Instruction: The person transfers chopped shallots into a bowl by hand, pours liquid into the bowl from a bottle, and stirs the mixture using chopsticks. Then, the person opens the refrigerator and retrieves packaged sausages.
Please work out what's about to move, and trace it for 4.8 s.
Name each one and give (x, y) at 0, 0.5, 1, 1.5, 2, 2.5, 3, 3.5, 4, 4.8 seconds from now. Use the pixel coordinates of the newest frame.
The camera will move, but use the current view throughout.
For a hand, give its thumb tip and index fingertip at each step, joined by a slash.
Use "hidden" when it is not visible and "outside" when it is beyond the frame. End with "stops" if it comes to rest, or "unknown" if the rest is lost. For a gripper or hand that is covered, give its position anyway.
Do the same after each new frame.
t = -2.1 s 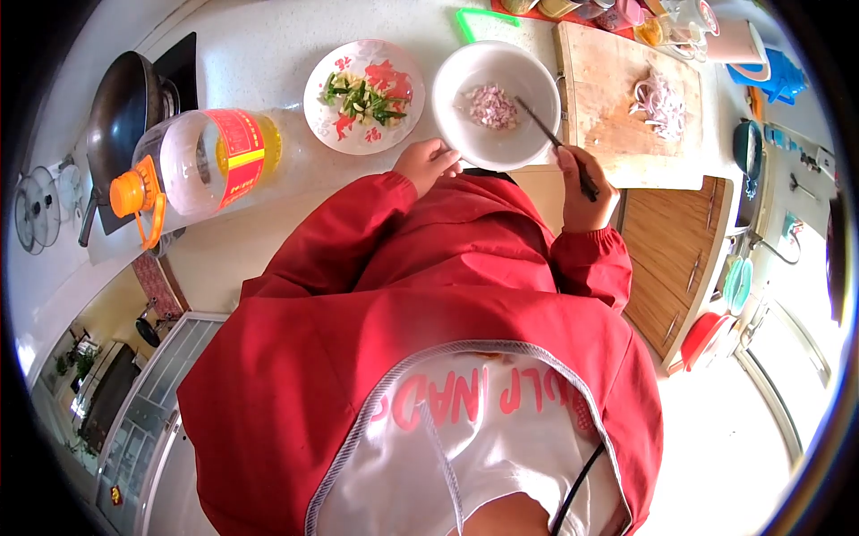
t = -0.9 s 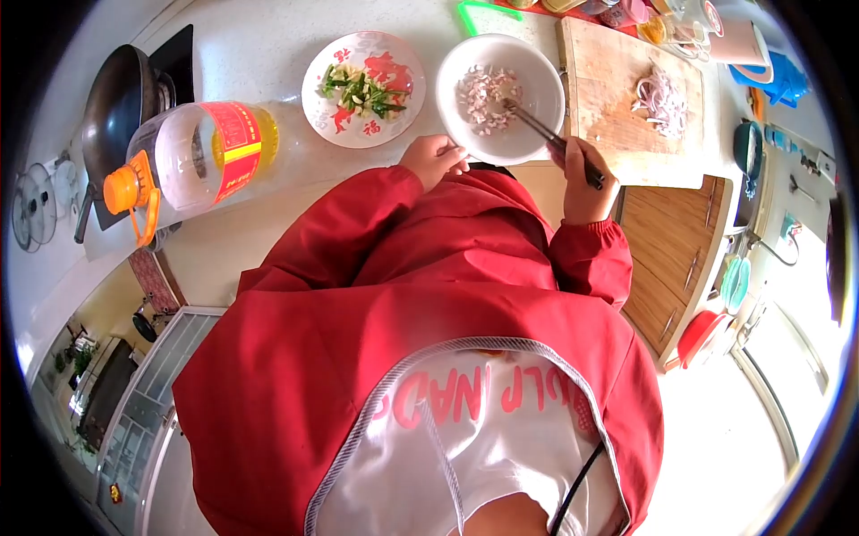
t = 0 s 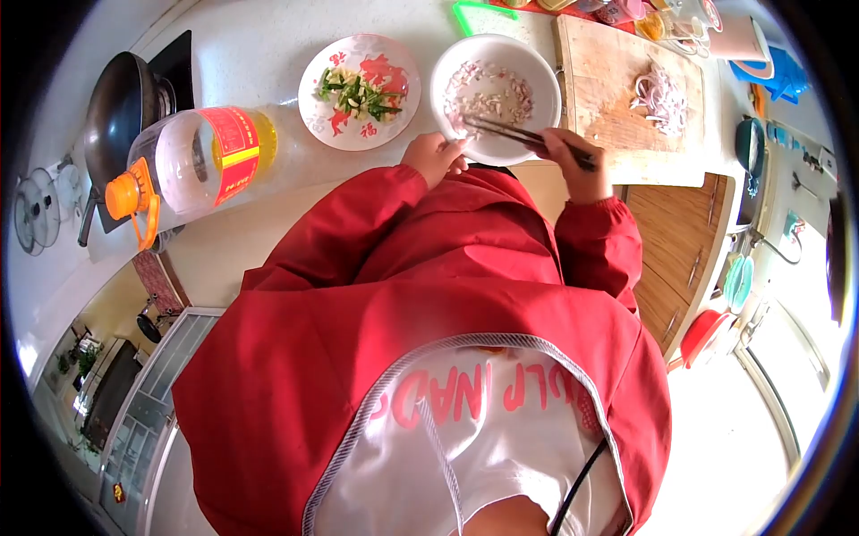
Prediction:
white bowl with chopped shallots: (495, 100) (495, 99) (497, 100) (495, 99) (524, 104) (514, 107) (515, 111) (508, 109) stops
pair of dark chopsticks: (528, 137) (570, 140) (573, 112) (567, 129) (589, 144) (575, 146) (555, 159) (556, 182) (583, 160) (568, 151)
left hand: (463, 142)/(462, 152) (463, 144)/(462, 152) (463, 150)/(463, 155) (469, 146)/(459, 137) (489, 133)/(473, 136) (475, 141)/(471, 119) (474, 143)/(471, 120) (472, 146)/(466, 125) (463, 138)/(457, 123) (464, 146)/(458, 142)
right hand: (556, 137)/(550, 133) (590, 130)/(577, 130) (594, 119)/(583, 114) (593, 132)/(583, 123) (613, 157)/(605, 147) (591, 160)/(583, 145) (582, 174)/(573, 159) (583, 193)/(576, 178) (606, 160)/(594, 154) (596, 141)/(585, 139)

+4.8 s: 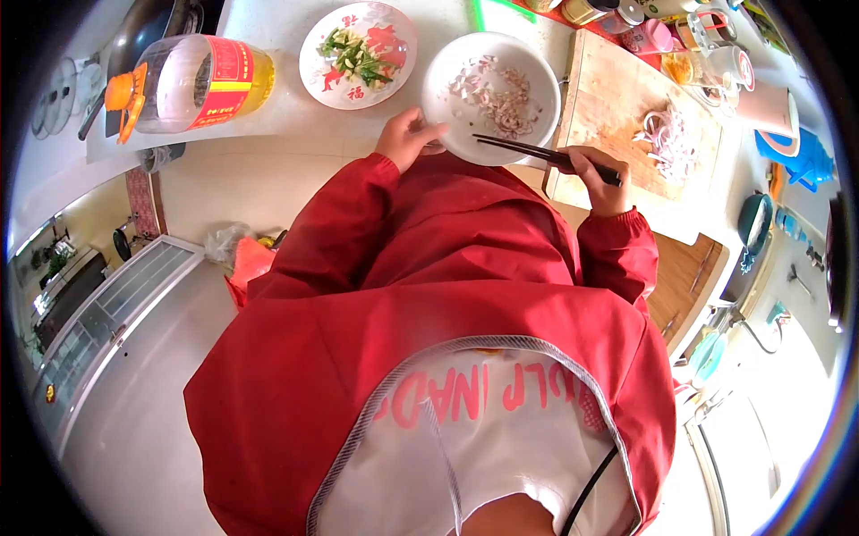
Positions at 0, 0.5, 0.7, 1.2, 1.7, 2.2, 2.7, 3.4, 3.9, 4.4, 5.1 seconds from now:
pair of dark chopsticks: (545, 154) (540, 141) (531, 137) (523, 144) (524, 152) (521, 154) (515, 161) (500, 139) (501, 145) (511, 143) (503, 143)
left hand: (441, 127)/(438, 124) (443, 127)/(441, 125) (445, 127)/(444, 125) (468, 151)/(469, 150) (442, 133)/(446, 142) (456, 145)/(461, 156) (441, 139)/(442, 143) (429, 96)/(427, 96) (434, 130)/(433, 135) (436, 123)/(431, 128) (427, 120)/(419, 121)
right hand: (578, 150)/(567, 146) (567, 146)/(556, 141) (557, 146)/(546, 141) (540, 158)/(536, 148) (541, 165)/(537, 155) (545, 169)/(539, 157) (547, 174)/(543, 162) (529, 159)/(521, 146) (529, 168)/(521, 154) (534, 164)/(528, 151) (523, 168)/(517, 150)

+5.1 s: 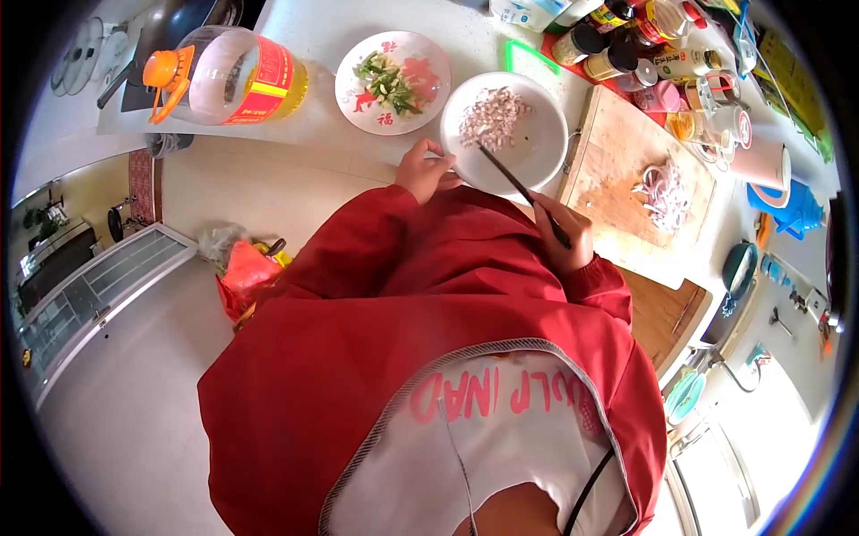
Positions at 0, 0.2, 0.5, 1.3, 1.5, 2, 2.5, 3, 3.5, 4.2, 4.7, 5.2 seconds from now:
pair of dark chopsticks: (522, 189) (523, 183) (511, 187) (520, 181) (519, 175) (557, 150) (561, 150) (573, 155) (558, 142) (565, 133) (565, 128) (554, 122)
left hand: (452, 157)/(443, 156) (453, 158)/(444, 159) (462, 175)/(456, 180) (472, 175)/(473, 184) (474, 174)/(475, 187) (474, 176)/(474, 191) (474, 176)/(473, 186) (466, 169)/(467, 178) (445, 138)/(440, 131) (451, 106)/(454, 90) (460, 84)/(470, 73) (444, 150)/(447, 154)
right hand: (537, 213)/(534, 196) (533, 208)/(530, 192) (531, 206)/(529, 190) (527, 200)/(530, 186) (529, 192)/(531, 177) (566, 162)/(565, 155) (589, 157)/(578, 153) (587, 165)/(584, 155) (576, 154)/(573, 140) (583, 149)/(579, 134) (578, 149)/(573, 132) (570, 142)/(563, 126)

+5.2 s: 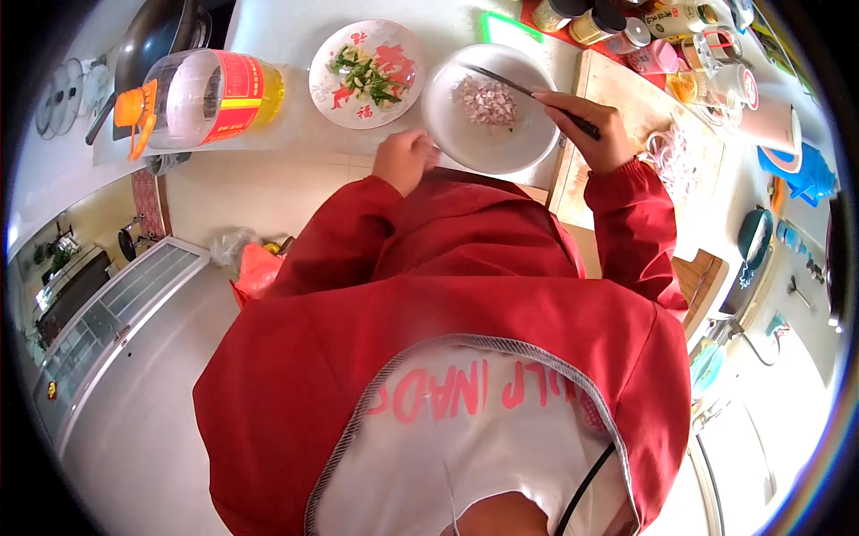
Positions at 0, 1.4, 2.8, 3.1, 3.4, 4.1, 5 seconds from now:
pair of dark chopsticks: (534, 95) (555, 132) (557, 118) (551, 115) (551, 115) (551, 115) hidden
left hand: (426, 137)/(431, 140) (438, 143)/(441, 150) (435, 136)/(436, 139) (435, 140)/(436, 149) (375, 169)/(371, 185) (163, 273)/(172, 281) (51, 330)/(57, 324)
right hand: (555, 115)/(546, 98) (574, 146)/(571, 133) (547, 166)/(549, 147) (561, 159)/(542, 137) (542, 142)/(541, 127) (172, 272)/(187, 263) (119, 247)/(127, 239)

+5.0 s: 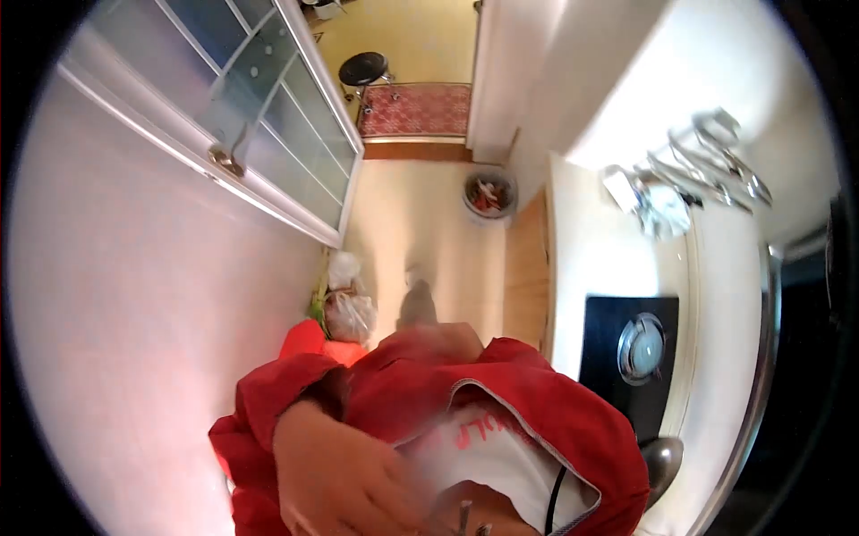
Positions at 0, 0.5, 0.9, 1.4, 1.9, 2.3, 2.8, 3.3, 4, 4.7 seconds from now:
left hand: outside outside/(350, 6) outside outside outside outside outside outside outside outside
right hand: (427, 329)/(434, 339) (395, 118)/(405, 131) outside/(404, 6) outside (474, 3)/(477, 6) outside outside outside outside outside

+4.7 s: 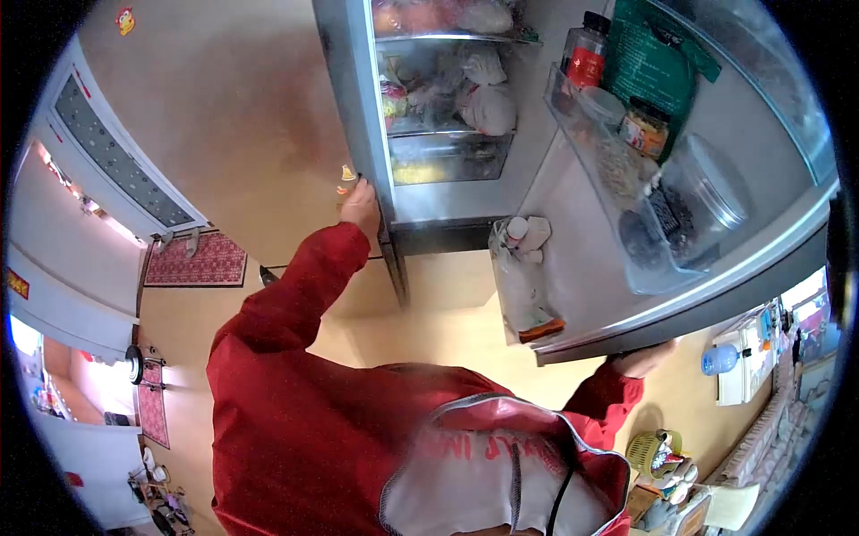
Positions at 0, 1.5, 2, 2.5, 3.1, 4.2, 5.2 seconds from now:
red-capped plastic bottle of sesame seeds: hidden (155, 169) (567, 394) (686, 370) (609, 356) (94, 451) (54, 408)
upper refrigerator door with stickers: (242, 121) (141, 252) (124, 231) (213, 91) (238, 121) hidden hidden
plain upper refrigerator door: (678, 201) (295, 256) (601, 195) (706, 197) (650, 146) hidden hidden
left hand: (365, 207)/(357, 204) (129, 345)/(133, 335) (180, 343)/(158, 342) (326, 162)/(299, 120) (360, 197)/(349, 142) (81, 458)/(81, 443) unknown
right hand: (676, 334)/(661, 306) (156, 180)/(165, 140) (576, 467)/(649, 391) (719, 390)/(718, 344) (653, 357)/(619, 309) (108, 447)/(109, 458) (60, 416)/(55, 405)

